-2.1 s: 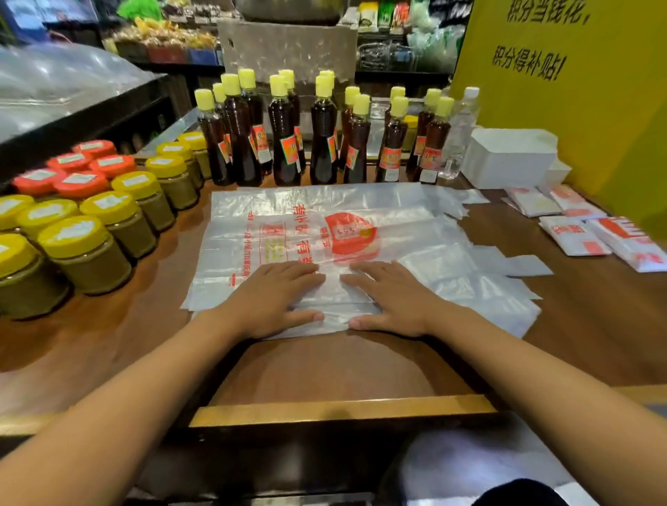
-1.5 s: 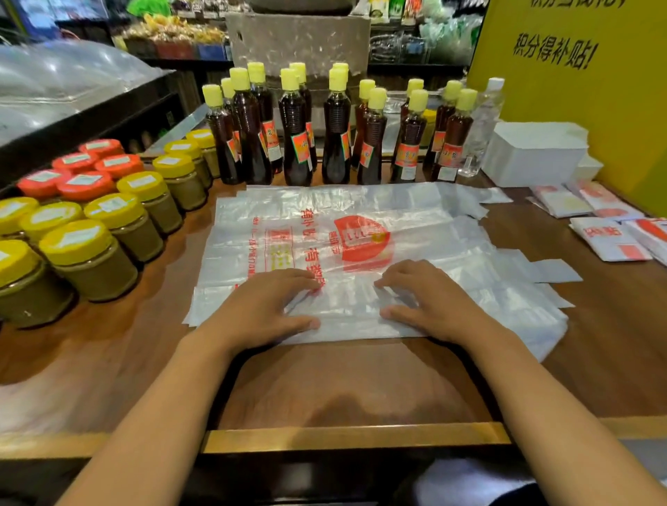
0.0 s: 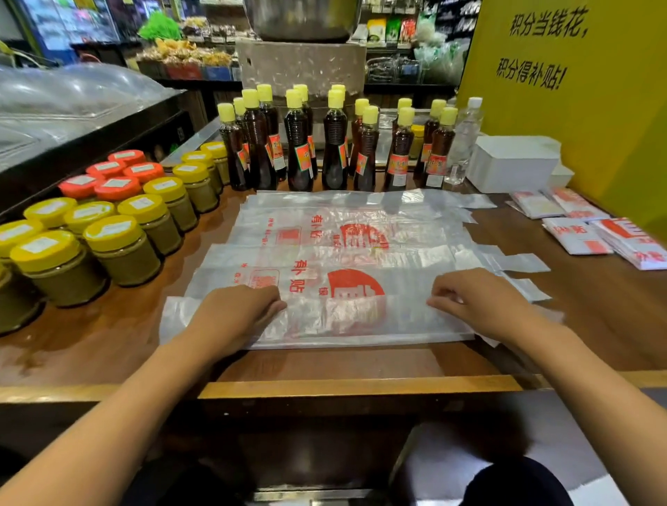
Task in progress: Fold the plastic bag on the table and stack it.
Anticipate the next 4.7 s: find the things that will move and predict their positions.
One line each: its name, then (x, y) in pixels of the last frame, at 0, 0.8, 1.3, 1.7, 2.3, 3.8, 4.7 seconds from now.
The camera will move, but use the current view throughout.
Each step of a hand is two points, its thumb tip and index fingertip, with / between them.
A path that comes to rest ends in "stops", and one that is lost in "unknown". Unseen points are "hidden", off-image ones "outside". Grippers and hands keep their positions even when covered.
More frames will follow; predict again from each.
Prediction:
left hand: (284, 299)/(272, 309) (354, 316)/(346, 299) (331, 306)/(335, 290) (252, 305)/(253, 277) (334, 307)/(339, 289) (319, 290)/(317, 286) (373, 288)/(364, 255)
right hand: (426, 302)/(432, 302) (413, 313)/(416, 308) (342, 316)/(340, 304) (339, 312)/(336, 305) (346, 312)/(346, 298) (338, 293)/(337, 293) (423, 282)/(436, 258)

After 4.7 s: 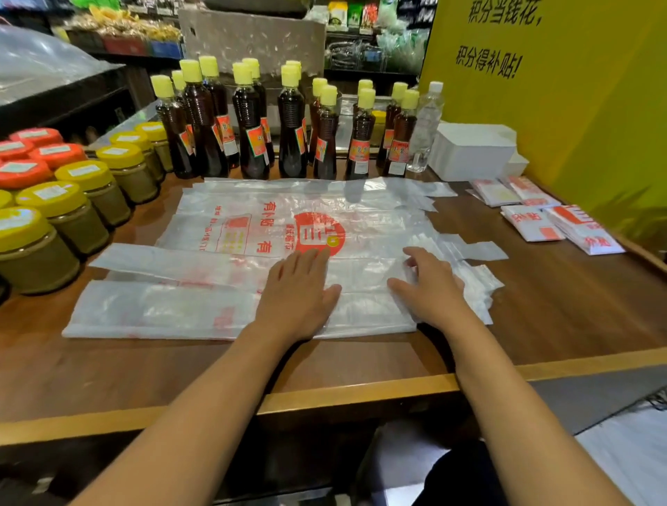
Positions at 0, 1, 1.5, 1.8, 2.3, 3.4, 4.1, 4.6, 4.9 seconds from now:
translucent plastic bag with red print: (292, 297) (279, 297) (291, 299) (294, 297) (297, 300) (288, 295) (296, 270) (299, 279) (291, 280)
left hand: (335, 283)/(325, 248) (340, 285)/(323, 252) (326, 276)/(327, 252) (312, 272)/(306, 261) (194, 281)/(181, 263) (253, 299)/(265, 282) (284, 269)/(258, 274) (275, 266)/(264, 263) (273, 269)/(269, 250)
right hand: (388, 275)/(401, 248) (414, 251)/(433, 261) (329, 277)/(325, 271) (333, 280)/(335, 273) (345, 283)/(349, 279) (354, 307)/(346, 303) (353, 251)/(369, 263) (380, 258)/(384, 247) (420, 252)/(405, 221)

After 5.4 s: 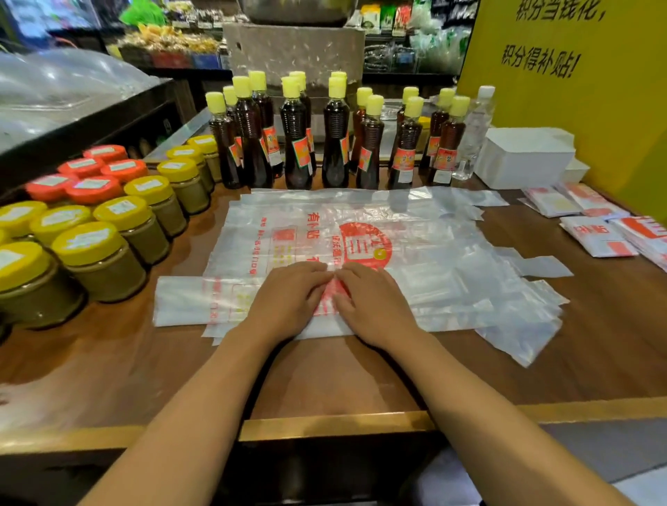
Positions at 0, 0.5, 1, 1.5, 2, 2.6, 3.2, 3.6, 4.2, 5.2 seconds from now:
translucent plastic bag with red print: (339, 292) (339, 296) (342, 295) (328, 300) (317, 298) (310, 297) (292, 293) (291, 295) (294, 296) (285, 304)
left hand: (324, 283)/(333, 273) (258, 295)/(255, 265) (317, 274)/(313, 227) (370, 287)/(368, 256) (375, 289)/(367, 260) (378, 291)/(369, 263) (374, 279)/(376, 257) (372, 286)/(371, 262) (376, 285)/(356, 245) (376, 317)/(377, 286)
right hand: (337, 288)/(336, 275) (333, 290)/(333, 263) (326, 291)/(338, 248) (390, 285)/(387, 262) (464, 279)/(470, 275) (464, 257)/(457, 240) (407, 261)/(392, 256) (449, 268)/(441, 268) (429, 272)/(434, 273) (416, 255)/(421, 235)

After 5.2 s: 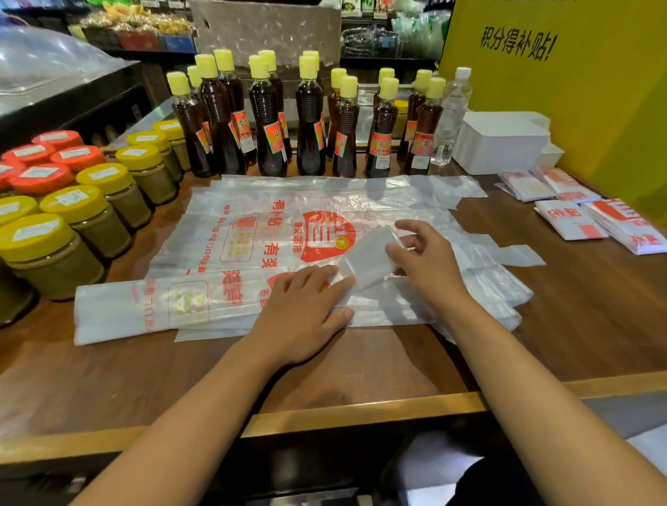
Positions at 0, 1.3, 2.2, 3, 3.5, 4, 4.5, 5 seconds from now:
translucent plastic bag with red print: (255, 295) (292, 291) (289, 277) (284, 302) (282, 313) (286, 313) (286, 307) (290, 306)
left hand: (350, 306)/(352, 274) (343, 225)/(347, 207) (336, 205)/(344, 200) (317, 278)/(325, 251) (314, 279)/(318, 246) (324, 280)/(315, 263) (325, 285)/(315, 254) (302, 237)/(301, 219)
right hand: (390, 241)/(396, 220) (368, 220)/(363, 218) (355, 215)/(361, 210) (344, 252)/(334, 249) (347, 254)/(338, 254) (337, 259)/(347, 243) (341, 249)/(353, 249) (352, 227)/(348, 219)

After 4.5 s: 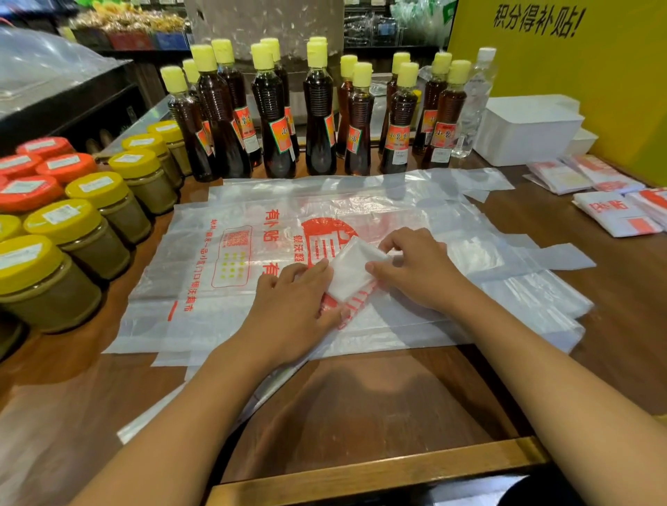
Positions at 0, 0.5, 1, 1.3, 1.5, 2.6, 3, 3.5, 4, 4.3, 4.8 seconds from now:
translucent plastic bag with red print: (307, 329) (312, 327) (319, 303) (313, 287) (328, 286) (394, 298) (401, 293) (358, 309) (359, 315) (360, 319) (353, 302)
left hand: (351, 302)/(336, 265) (324, 249)/(320, 227) (322, 232)/(330, 231) (308, 198)/(308, 225) (308, 199)/(307, 224) (323, 245)/(328, 234) (318, 235)/(336, 224) (317, 232)/(321, 219) (313, 236)/(322, 246) (315, 234)/(324, 245) (331, 256)/(323, 269)
right hand: (366, 259)/(379, 258) (377, 233)/(372, 225) (353, 206)/(346, 205) (346, 177)/(340, 196) (329, 209)/(326, 199) (355, 233)/(354, 225) (359, 232)/(360, 219) (350, 207)/(343, 227) (341, 244)/(341, 234) (341, 226)/(346, 241) (357, 210)/(359, 222)

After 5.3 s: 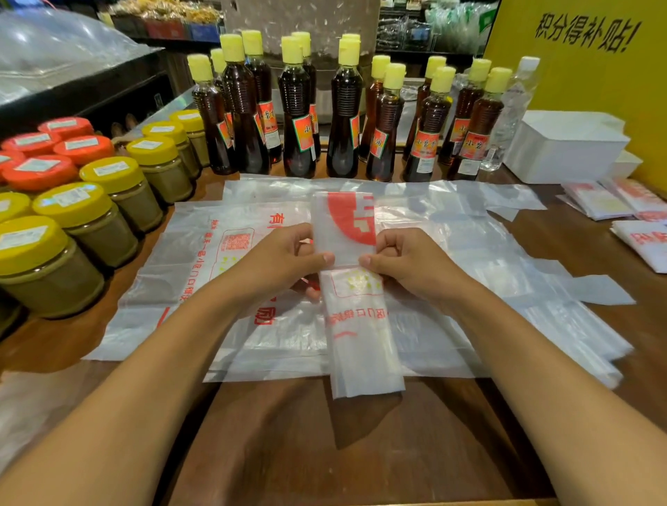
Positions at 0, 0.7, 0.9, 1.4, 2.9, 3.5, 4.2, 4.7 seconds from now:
translucent plastic bag with red print: (354, 287) (352, 280) (349, 280) (341, 265) (340, 270) (348, 266) (374, 291) (378, 318)
left hand: (330, 255)/(340, 246) (322, 239)/(337, 230) (334, 251)/(346, 247) (328, 237)/(332, 226) (324, 237)/(331, 244) (326, 236)/(324, 229) (350, 250)/(347, 271) (373, 303)/(368, 282)
right hand: (363, 262)/(379, 267) (374, 250)/(370, 248) (377, 241)/(362, 241) (354, 256)/(347, 236) (353, 247)/(348, 249) (362, 230)/(361, 237) (379, 249)/(387, 240) (378, 305)/(377, 275)

